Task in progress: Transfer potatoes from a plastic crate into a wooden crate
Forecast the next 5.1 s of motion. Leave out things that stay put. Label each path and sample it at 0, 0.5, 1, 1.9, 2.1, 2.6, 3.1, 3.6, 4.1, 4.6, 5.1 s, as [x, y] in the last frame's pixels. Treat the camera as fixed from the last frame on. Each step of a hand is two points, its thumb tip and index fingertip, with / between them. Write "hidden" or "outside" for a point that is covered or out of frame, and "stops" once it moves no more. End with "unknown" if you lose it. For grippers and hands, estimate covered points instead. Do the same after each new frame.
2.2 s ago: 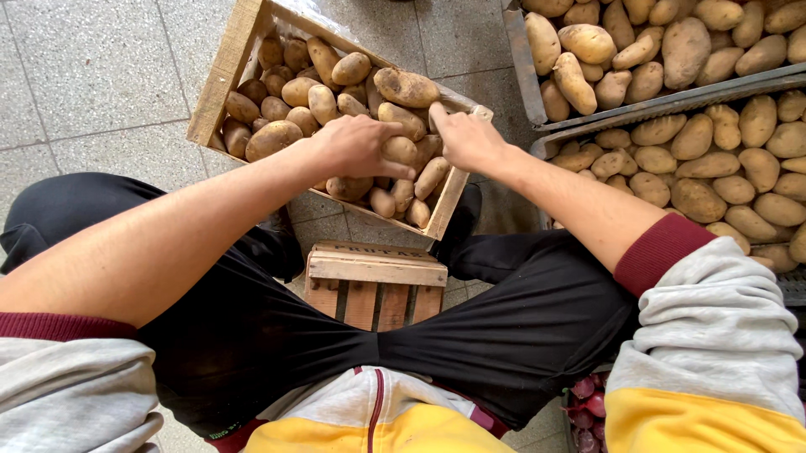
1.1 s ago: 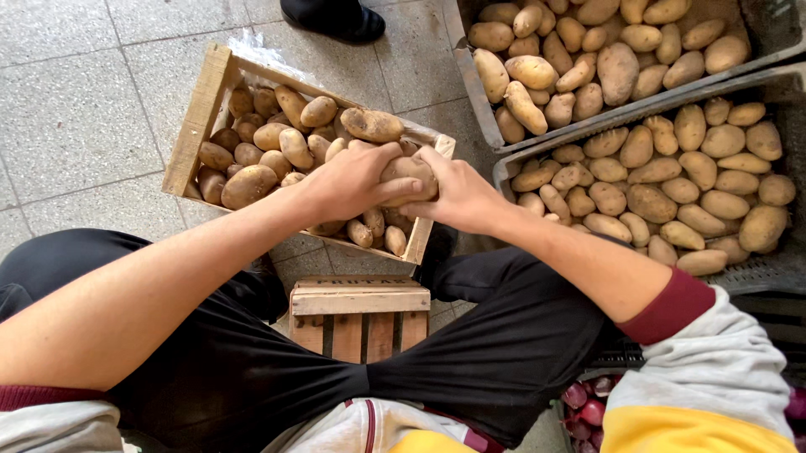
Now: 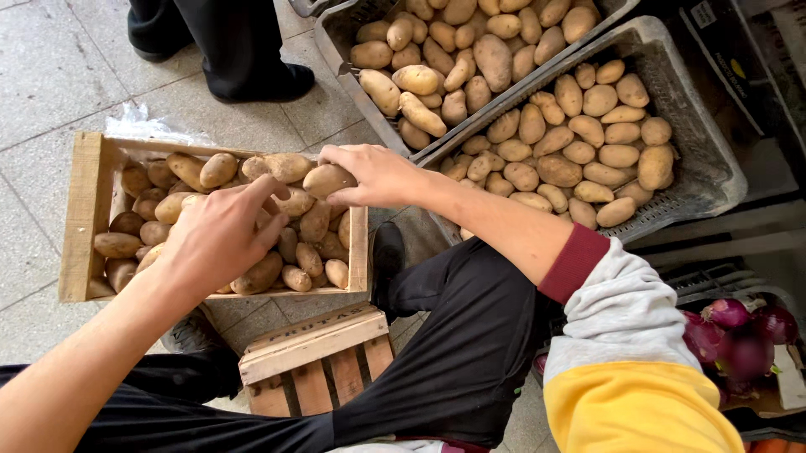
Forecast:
pale oblong potato: [327, 180] [365, 140] [405, 99] stops
small tan potato: hidden hidden hidden [264, 215] [350, 186] [400, 108] [448, 33] stops
plump brown potato: [292, 201] [292, 201] [292, 201] [292, 201] [292, 201] [292, 201] [292, 201] [291, 191] [290, 178] [282, 187] [287, 178]
left hand: [283, 223]/[279, 199] [268, 221]/[262, 200] [231, 203]/[231, 188] [231, 192]/[223, 192] [239, 198]/[237, 194] [253, 201]/[246, 196] [237, 196]/[243, 181] [220, 197]/[226, 186] [302, 211]/[278, 179] [258, 157]/[271, 196] [290, 170]/[279, 180]
right hand: [330, 201]/[321, 163] [452, 108]/[452, 96] [312, 211]/[299, 190] [276, 231]/[255, 208] [350, 205]/[337, 184] [439, 88]/[436, 74] [327, 189]/[318, 172] [289, 205]/[268, 186] [283, 200]/[274, 162] [299, 210]/[291, 179] [301, 203]/[298, 177]

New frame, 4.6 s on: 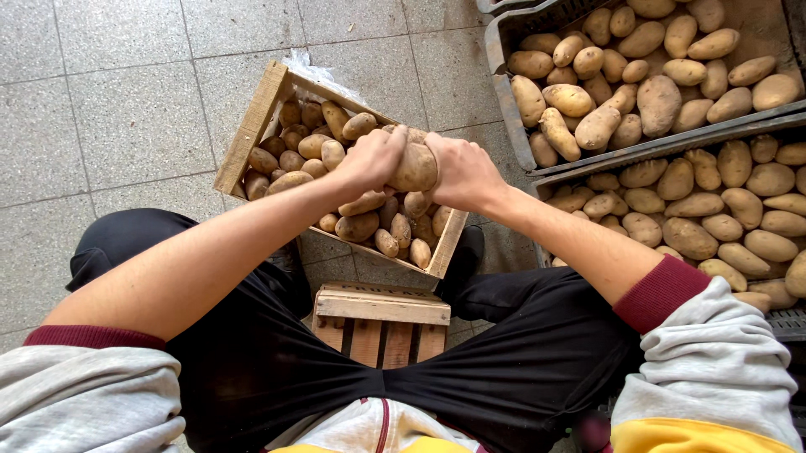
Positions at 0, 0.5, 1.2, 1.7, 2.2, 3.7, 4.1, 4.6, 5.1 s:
open wooden crate of potatoes: [343, 172] [343, 172] [343, 172] [343, 172] [343, 172] [343, 172] [363, 186] [355, 181] [348, 136]
plump brown potato: [413, 164] [422, 157] [421, 148] [425, 145] [433, 139] hidden [592, 125] stops
left hand: [413, 130]/[406, 168] [441, 150]/[422, 156] [417, 106]/[412, 126] [407, 110]/[405, 127] [432, 142]/[427, 119] [383, 147]/[374, 134] [286, 102]/[287, 86] [266, 128]/[249, 127] [257, 101]/[243, 98]
right hand: [424, 188]/[428, 159] [431, 183]/[437, 159] [419, 182]/[421, 150] [416, 184]/[422, 144] [422, 183]/[425, 153] [573, 87]/[580, 82] [442, 195]/[490, 199] [441, 210]/[447, 212] [437, 168]/[448, 159]

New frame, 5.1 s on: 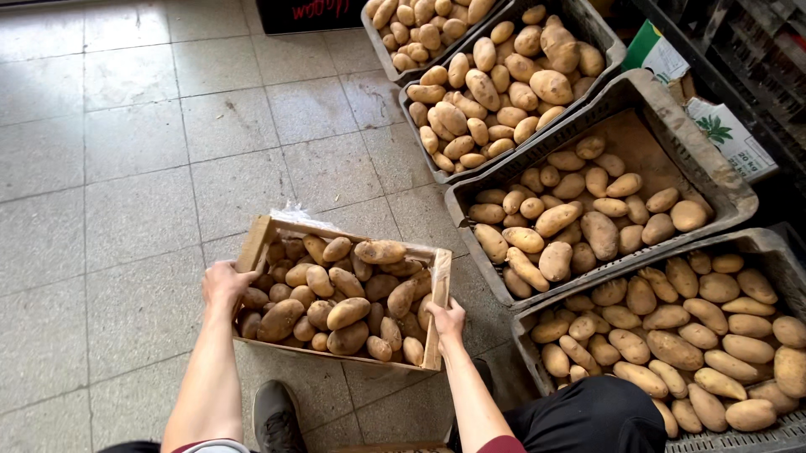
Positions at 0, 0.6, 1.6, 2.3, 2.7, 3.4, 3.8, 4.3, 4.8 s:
open wooden crate of potatoes: [340, 296] [336, 239] [320, 235] stops
slatted wooden crate stool: hidden hidden outside [373, 415] [358, 428] [359, 385] [368, 385] stops
large dark-spotted potato: [380, 252] [380, 252] [380, 252] [380, 252] [380, 252] [380, 252] [380, 252] [349, 197] [379, 168]
left hand: [257, 275]/[245, 273] [263, 213]/[246, 213] [339, 332]/[333, 332] [336, 236]/[337, 230] [316, 250]/[328, 242] [328, 204]/[336, 198] [331, 218]/[340, 210] [322, 210]/[324, 199] [381, 205]/[378, 182]
right hand: [425, 309]/[434, 297] [415, 238]/[426, 229] [348, 438]/[373, 430] [327, 399]/[348, 403] [316, 397]/[336, 395] [316, 352]/[327, 350] [363, 253]/[359, 247] [360, 215]/[362, 205] [384, 167]/[380, 178]

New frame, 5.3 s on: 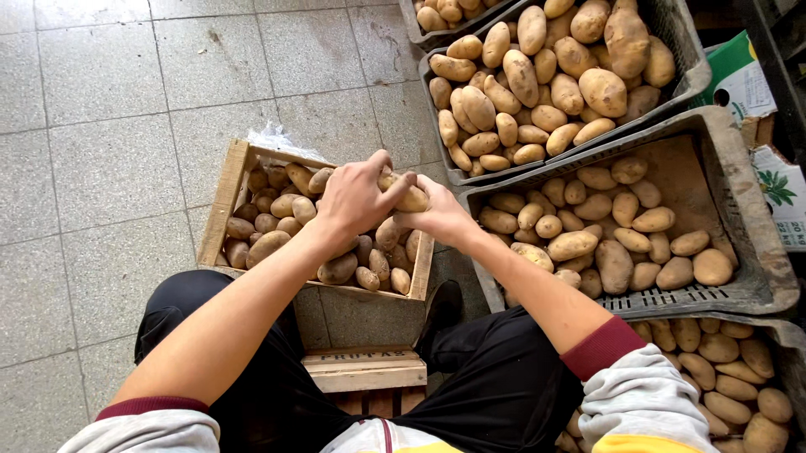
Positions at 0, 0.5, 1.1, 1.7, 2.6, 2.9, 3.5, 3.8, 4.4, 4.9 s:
large dark-spotted potato: [403, 194] [389, 201] [403, 197] [399, 192] [578, 33] outside outside stops
long yellowish potato: [338, 245] [338, 245] [338, 245] [338, 245] [338, 245] [338, 245] [338, 245] [338, 245] [320, 240] [358, 147]
left hand: [412, 177]/[392, 182] [382, 154]/[379, 190] [401, 193]/[398, 174] [383, 164]/[382, 160] unknown
right hand: [395, 225]/[398, 194] [382, 235]/[388, 211] [390, 233]/[391, 211] [409, 175]/[383, 187] outside outside [516, 44]/[532, 17] [372, 221]/[366, 190] [340, 250]/[326, 222] [349, 152]/[340, 151]

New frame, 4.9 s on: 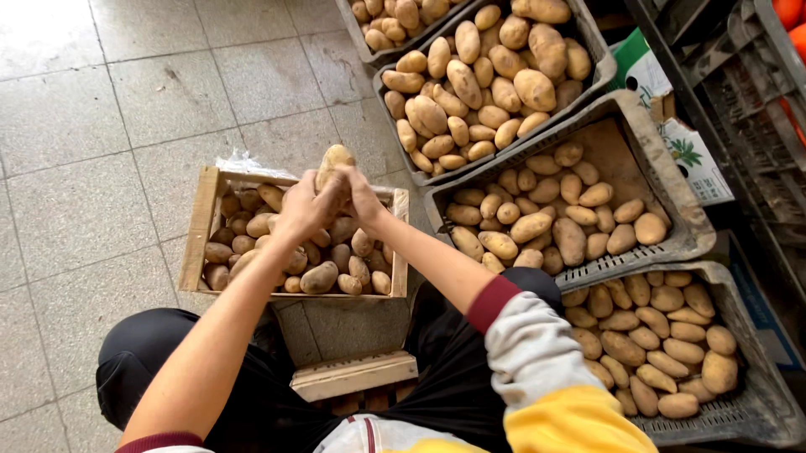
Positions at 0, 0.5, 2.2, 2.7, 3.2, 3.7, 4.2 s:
long yellowish potato: [334, 167] [359, 205] [570, 74] [571, 67] stops
dusty oval potato: hidden hidden hidden hidden [354, 229] [347, 193] [334, 193]
left hand: [342, 185]/[323, 173] [363, 231]/[343, 221] unknown
right hand: [324, 173]/[315, 174] [366, 231]/[361, 190] [532, 65]/[543, 49] [362, 215]/[356, 201] [353, 239]/[361, 222] [337, 227]/[332, 206] [331, 229]/[323, 174]

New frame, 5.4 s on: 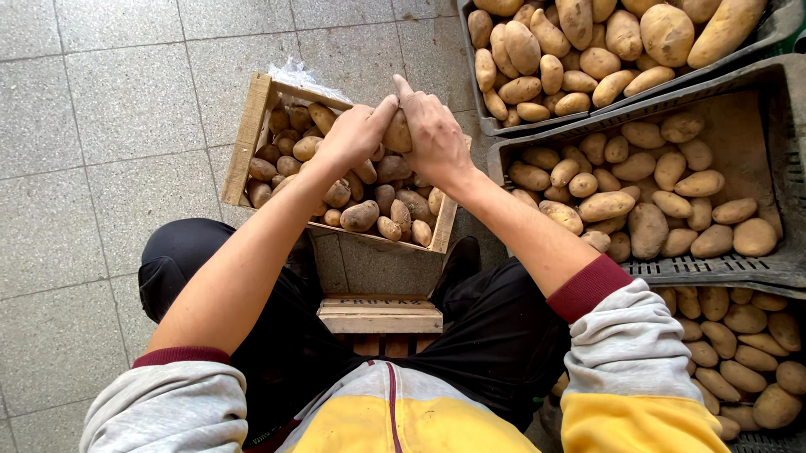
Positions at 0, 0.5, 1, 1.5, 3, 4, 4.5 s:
dusty oval potato: [398, 131] [408, 117] [523, 35] hidden [608, 26] stops
knobbly dirty potato: hidden hidden hidden hidden [419, 212] [397, 156] [413, 144]
left hand: [394, 96]/[385, 145] [429, 119]/[397, 112] [401, 100]/[390, 84] [399, 119]/[386, 107] [370, 127]/[369, 125] [394, 168]/[384, 172] [383, 153]/[384, 135]
right hand: [410, 140]/[401, 79] [399, 153]/[398, 118] [499, 51]/[521, 17] [595, 48]/outside [424, 211]/[441, 207] [417, 168]/[408, 145] [413, 184]/[420, 159]

